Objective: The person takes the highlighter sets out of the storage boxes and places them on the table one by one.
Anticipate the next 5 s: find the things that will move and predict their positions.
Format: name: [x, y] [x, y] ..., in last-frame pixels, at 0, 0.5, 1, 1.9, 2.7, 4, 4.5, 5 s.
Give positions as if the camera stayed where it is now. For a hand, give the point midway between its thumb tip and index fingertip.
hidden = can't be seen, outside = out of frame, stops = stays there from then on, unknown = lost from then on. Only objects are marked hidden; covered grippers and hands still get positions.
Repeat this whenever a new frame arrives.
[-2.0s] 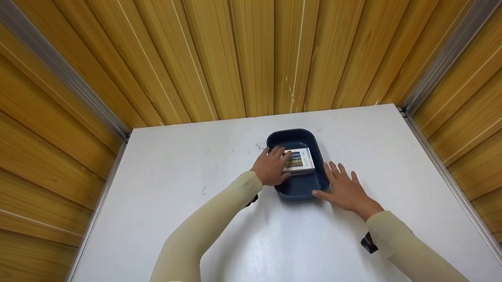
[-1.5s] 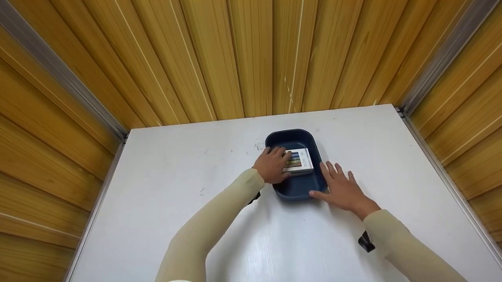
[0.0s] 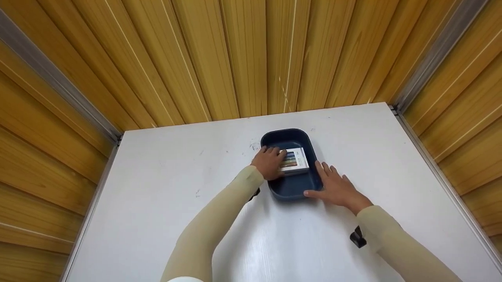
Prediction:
white box of highlighters: [289, 160] [289, 159] [289, 158] [282, 153] [276, 151] [267, 150] [264, 148] [261, 147]
left hand: [290, 165] [290, 164] [289, 161] [282, 156] [277, 154] [268, 153] [265, 154] [262, 153]

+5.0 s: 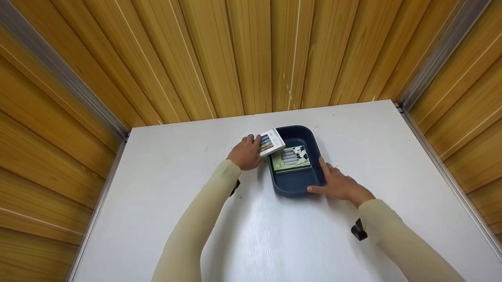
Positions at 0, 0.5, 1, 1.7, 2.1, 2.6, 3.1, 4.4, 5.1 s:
white box of highlighters: [265, 143] [262, 144] [258, 144] [252, 144] [248, 144] [245, 145] [248, 151] stops
left hand: [266, 149] [263, 148] [259, 148] [254, 149] [251, 149] [246, 151] [249, 156] [255, 162] [256, 157]

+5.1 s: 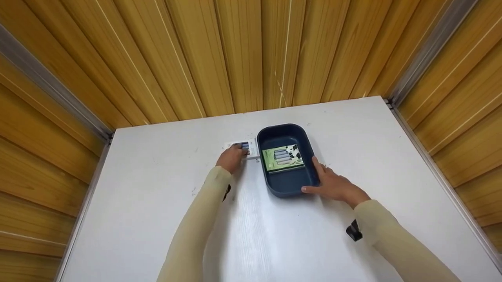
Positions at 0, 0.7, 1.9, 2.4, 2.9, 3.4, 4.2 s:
left hand: [248, 157] [248, 155] [245, 156] [250, 151] [261, 147] [272, 150] [282, 158]

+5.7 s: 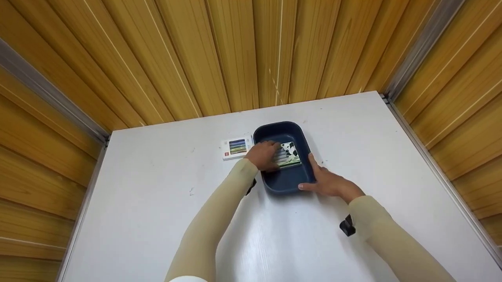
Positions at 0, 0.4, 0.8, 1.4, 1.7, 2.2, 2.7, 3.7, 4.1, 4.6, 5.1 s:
green cow-print box of highlighters: [279, 154] [279, 154] [279, 152] [276, 149] [272, 148] [267, 147] [263, 148] [256, 150] [254, 152] [249, 152] [242, 155]
left hand: [284, 158] [283, 158] [283, 157] [280, 154] [276, 153] [273, 154] [267, 152] [263, 154] [261, 155] [256, 156] [249, 158]

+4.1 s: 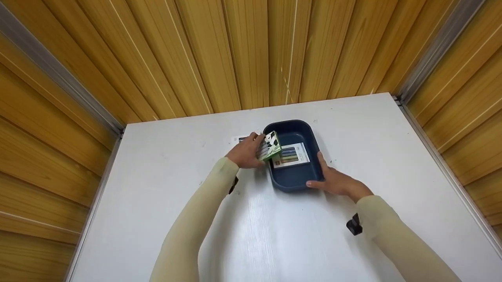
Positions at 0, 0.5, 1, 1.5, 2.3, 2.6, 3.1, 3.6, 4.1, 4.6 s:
green cow-print box of highlighters: [263, 148] [258, 149] [251, 151] [246, 155] [250, 162] stops
left hand: [270, 152] [265, 152] [258, 154] [251, 157] [254, 163] [254, 162] [256, 163] stops

